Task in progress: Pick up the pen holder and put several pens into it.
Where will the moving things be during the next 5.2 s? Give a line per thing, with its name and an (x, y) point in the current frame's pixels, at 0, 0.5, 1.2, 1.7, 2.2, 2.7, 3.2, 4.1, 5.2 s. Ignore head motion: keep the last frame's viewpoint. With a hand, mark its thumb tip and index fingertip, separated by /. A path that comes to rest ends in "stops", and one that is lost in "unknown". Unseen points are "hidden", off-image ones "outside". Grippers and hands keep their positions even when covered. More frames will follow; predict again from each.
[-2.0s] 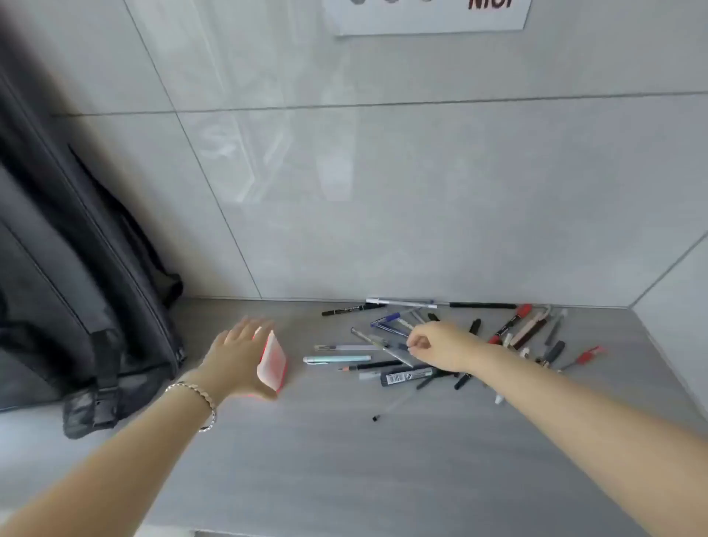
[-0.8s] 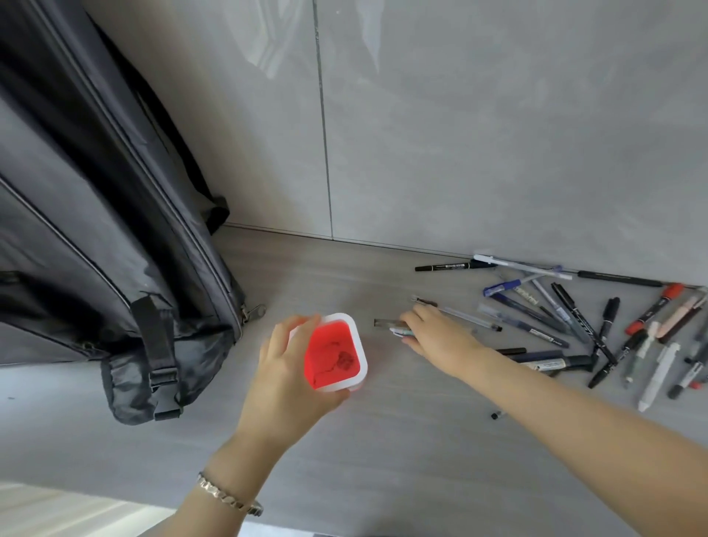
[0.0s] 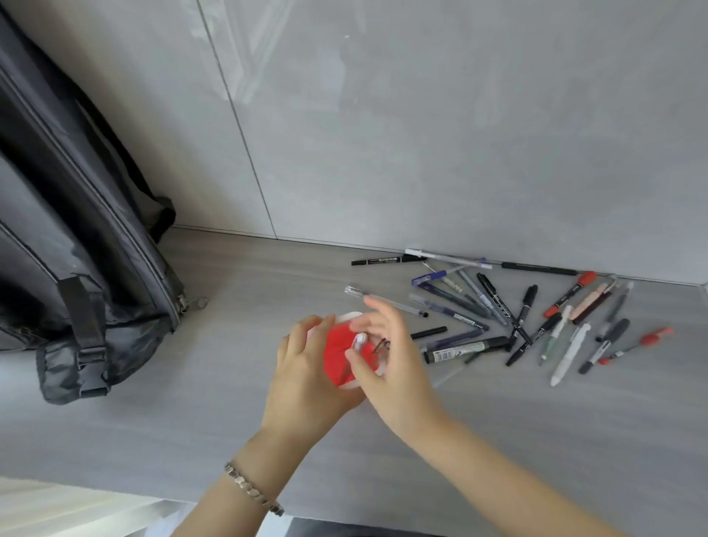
red and white pen holder: (347, 352) (324, 335) (324, 342) (373, 324) (391, 309) (357, 305) (354, 313) (361, 315) (362, 319)
light blue pen and clear pen: (360, 342) (324, 322) (324, 332) (358, 314) (391, 296) (355, 293) hidden hidden hidden
clear pen and dark pencil: (386, 302) (359, 297) (374, 292) (383, 308) (390, 328) (359, 317) hidden hidden hidden
white pen and blue-capped pen: (447, 264) (447, 264) (447, 264) (447, 264) (447, 264) (423, 265) (395, 270) (368, 303) (365, 299)
pair of dark blue gel pens: (452, 307) (452, 307) (452, 307) (452, 307) (452, 307) (452, 307) (452, 307) (426, 294) (344, 299)
left hand: (368, 384)/(335, 312) (349, 362)/(309, 298) (347, 376)/(307, 309) (399, 356)/(364, 289) (406, 341)/(375, 276) (375, 332)/(340, 274) (375, 345)/(342, 282) (375, 342)/(345, 281) (377, 340)/(346, 283)
right hand: (346, 347)/(352, 302) (374, 341)/(367, 291) (395, 295)/(389, 287) (375, 313)/(388, 274) (425, 267)/(419, 250) (440, 267)/(433, 261) (378, 277)/(381, 257) (446, 307)/(439, 287) (422, 308)/(420, 284)

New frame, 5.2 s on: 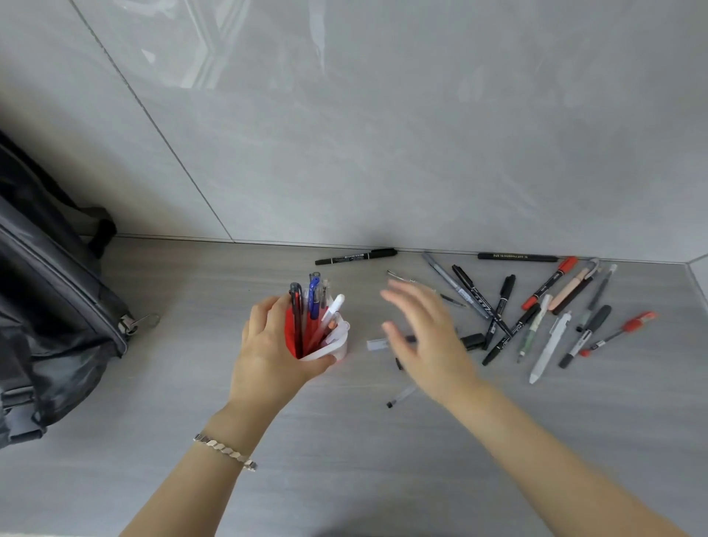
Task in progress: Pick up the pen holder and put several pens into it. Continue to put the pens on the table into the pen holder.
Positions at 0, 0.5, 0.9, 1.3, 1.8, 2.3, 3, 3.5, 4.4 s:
red and white pen holder: (317, 334) (318, 335) (331, 340) (336, 359) (328, 354) (325, 337) (468, 370) (466, 368) (464, 365)
white pen and blue-capped pen: (322, 310) (322, 308) (338, 312) (342, 337) (341, 321) (340, 309) (497, 365) (496, 363) (500, 359)
pair of dark blue gel pens: (297, 313) (296, 315) (314, 317) (309, 314) (304, 311) (299, 314) (468, 338) (474, 335) (474, 331)
thick black marker and frosted-cap pen: (470, 341) (415, 338) (453, 298) (387, 337) (343, 327) (312, 320) (439, 371) (445, 367) (472, 375)
thin translucent pen with black ends: (404, 394) (404, 394) (404, 394) (404, 394) hidden hidden (384, 328) (473, 344) (467, 348)
gray pen and slim clear pen: (439, 283) (439, 283) (439, 283) (439, 283) (439, 283) (439, 283) (439, 283) (439, 283) (449, 300)
left hand: (337, 355)/(300, 294) (336, 355)/(299, 291) (352, 365)/(318, 296) (334, 290)/(348, 290) (303, 323)/(302, 301) (332, 376)/(303, 294) (377, 355)/(357, 337) (425, 334)/(418, 332) (422, 292)/(432, 280)
right hand: (383, 318)/(381, 290) (458, 349)/(442, 333) (460, 330)/(464, 336) (392, 370)/(389, 370) (327, 323)/(329, 296) (322, 366)/(362, 263) (456, 414)/(482, 362) (444, 401)/(463, 345) (448, 394)/(456, 354)

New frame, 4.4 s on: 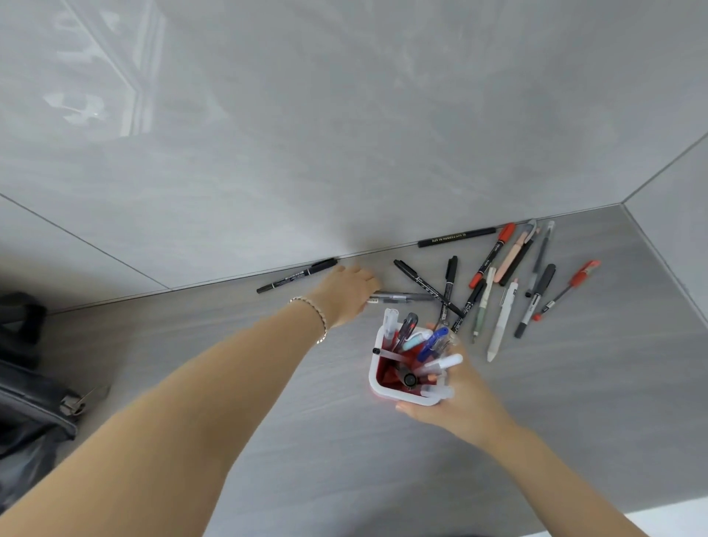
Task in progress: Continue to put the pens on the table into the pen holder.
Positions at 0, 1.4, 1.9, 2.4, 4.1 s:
red and white pen holder: (407, 367) (425, 373) (402, 352) (394, 339) (613, 364)
white pen and blue-capped pen: (436, 354) (439, 366) (437, 354) (422, 339) (665, 363)
thick black marker and frosted-cap pen: (409, 378) hidden (400, 368) (386, 354) (595, 375)
thin translucent pen with black ends: (393, 355) hidden (385, 345) (372, 328) hidden
gray pen and slim clear pen: (396, 297) hidden (400, 331) (390, 317) hidden
black twin-tip marker: (297, 276) (297, 276) (297, 276) (320, 288) (577, 366)
left hand: (367, 296)/(376, 281) (410, 360)/(413, 316) (342, 294)/(344, 271) (305, 293)/(305, 286) (457, 286)/(425, 292)
right hand: (396, 400)/(398, 357) (405, 398)/(408, 352) (389, 392)/(408, 331) (379, 378)/(399, 320) (592, 407)/(612, 337)

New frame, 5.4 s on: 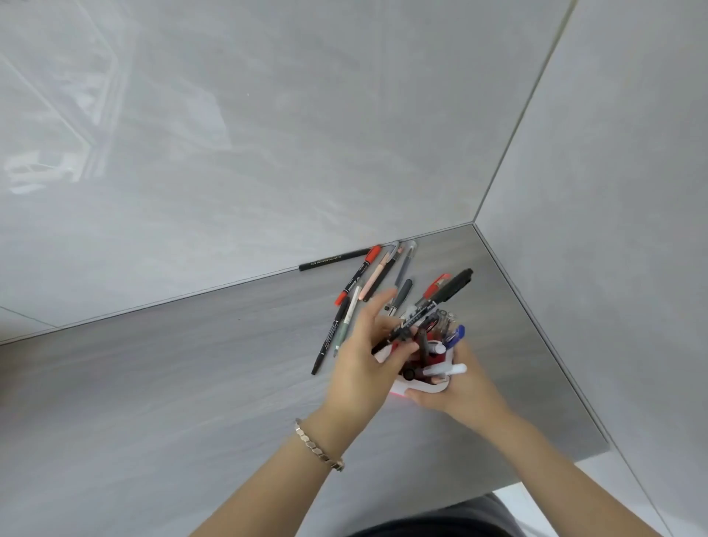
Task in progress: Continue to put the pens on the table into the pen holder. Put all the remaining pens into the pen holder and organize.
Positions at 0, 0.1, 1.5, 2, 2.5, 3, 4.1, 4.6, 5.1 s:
pair of black markers: (428, 304) (411, 305) (389, 320) (401, 330) (411, 338) (420, 346) hidden hidden hidden
black marker and pale green pen: (337, 329) (337, 329) (337, 329) (337, 329) (337, 329) (344, 310) (392, 345) stops
left hand: (409, 341)/(404, 292) (397, 335)/(401, 293) (396, 336)/(403, 308) (471, 357)/(475, 330) (443, 359)/(417, 309) (346, 312)/(334, 301) (409, 347)/(416, 341) (403, 338)/(419, 314) (399, 354)/(405, 322)

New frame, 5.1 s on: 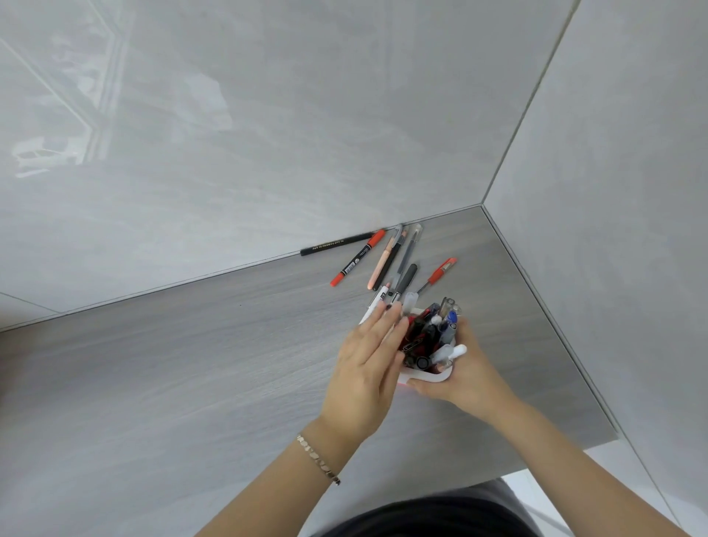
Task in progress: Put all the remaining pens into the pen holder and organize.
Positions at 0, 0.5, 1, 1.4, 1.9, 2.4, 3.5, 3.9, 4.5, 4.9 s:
red and white pen holder: (426, 352) (417, 350) (337, 343) (268, 345) (276, 350) (280, 350) (272, 341) (273, 342) (271, 344) (280, 340)
black marker and pale green pen: (394, 335) (398, 334) (311, 333) (241, 336) hidden hidden hidden hidden hidden hidden
red gel pen and black gel pen: (421, 279) (421, 279) (405, 291) (429, 312) (317, 251) (219, 307) (260, 324) (266, 325) (270, 325) (271, 321)
white pen and gray clear pen: (391, 281) (391, 281) (391, 281) (391, 281) (391, 281) (391, 281) (391, 281) (381, 305) (424, 273) (352, 263)
left hand: (401, 342)/(408, 309) (426, 395)/(393, 285) (354, 380)/(322, 318) (288, 370)/(249, 317) (289, 369)/(249, 317) (288, 367)/(246, 315) (288, 368)/(245, 317) (289, 368)/(247, 315) (293, 373)/(230, 299) (295, 319)/(280, 288)
right hand: (402, 380)/(427, 319) (405, 381)/(417, 322) (413, 266)/(444, 244) (418, 301)/(437, 271) (322, 221)/(333, 194) (240, 289)/(235, 273) (320, 276)/(320, 285) (369, 304)/(384, 290) (410, 253)/(425, 249) (351, 233)/(357, 192)

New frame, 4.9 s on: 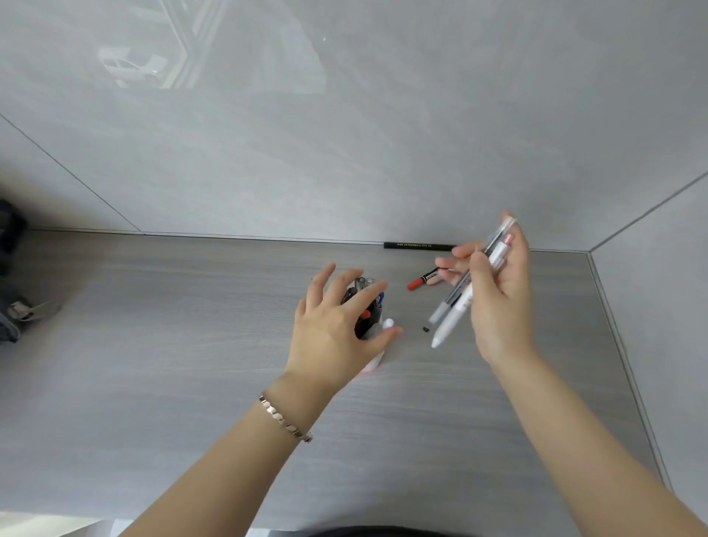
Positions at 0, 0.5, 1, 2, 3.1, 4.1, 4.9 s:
red and white pen holder: (370, 338) (352, 346) (346, 339) (352, 328) (353, 341) (350, 340) (352, 330)
red gel pen and black gel pen: (365, 314) (333, 315) (335, 313) (339, 315) (335, 310) stops
white pen and gray clear pen: (469, 283) (377, 311) (369, 314) (354, 319) (350, 316) (348, 315) (352, 320)
pink pen and black pencil: (473, 278) (473, 278) (473, 278) (480, 301) (377, 320) hidden (369, 312)
red-capped twin-tip marker: (428, 276) (428, 276) (428, 276) (428, 276) (428, 276) (428, 276) (459, 274)
left hand: (394, 322)/(381, 284) (362, 320)/(355, 280) (371, 366)/(335, 275) (371, 368)/(344, 279) (372, 368)/(342, 273) (369, 369)/(344, 278) (370, 372)/(345, 282)
right hand: (479, 252)/(501, 210) (368, 306)/(361, 293) (363, 312)/(355, 286) (473, 284)/(479, 280) (371, 308)/(377, 288) (367, 326)/(358, 315) (460, 261)/(485, 225)

